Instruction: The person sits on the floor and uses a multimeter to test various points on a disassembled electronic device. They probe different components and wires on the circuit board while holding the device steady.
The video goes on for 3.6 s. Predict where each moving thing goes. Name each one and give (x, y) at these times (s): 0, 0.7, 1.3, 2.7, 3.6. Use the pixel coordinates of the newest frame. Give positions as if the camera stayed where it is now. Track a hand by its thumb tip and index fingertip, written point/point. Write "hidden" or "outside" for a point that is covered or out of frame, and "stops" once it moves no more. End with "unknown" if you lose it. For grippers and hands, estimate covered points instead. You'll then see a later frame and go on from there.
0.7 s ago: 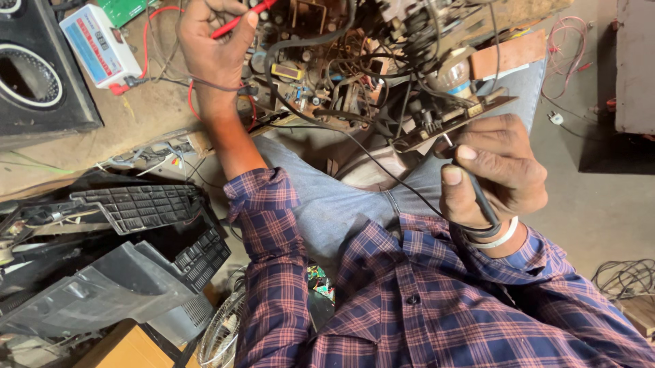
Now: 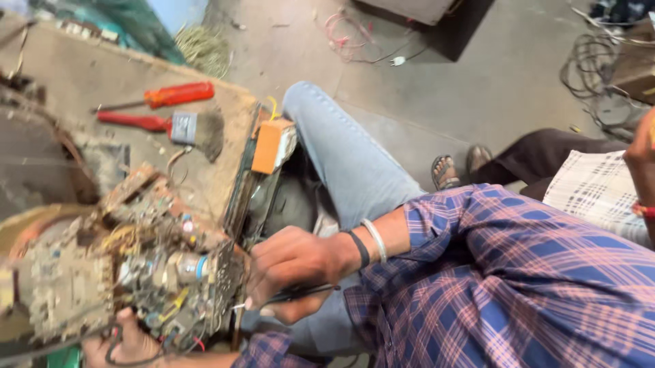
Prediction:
red multimeter probe: (129, 299) (128, 298) (126, 298) (130, 298) (99, 338)
black multimeter probe: (289, 295) (299, 275) (291, 272) (285, 260) (339, 216)
left hand: (129, 302)/(105, 296) (131, 291)/(124, 302) (129, 290)/(120, 301) (132, 289)/(124, 297) (105, 348)/(89, 346)
right hand: (268, 308)/(260, 302) (279, 278)/(272, 262) (269, 276)/(267, 256) (272, 262)/(268, 252) (340, 229)/(333, 219)

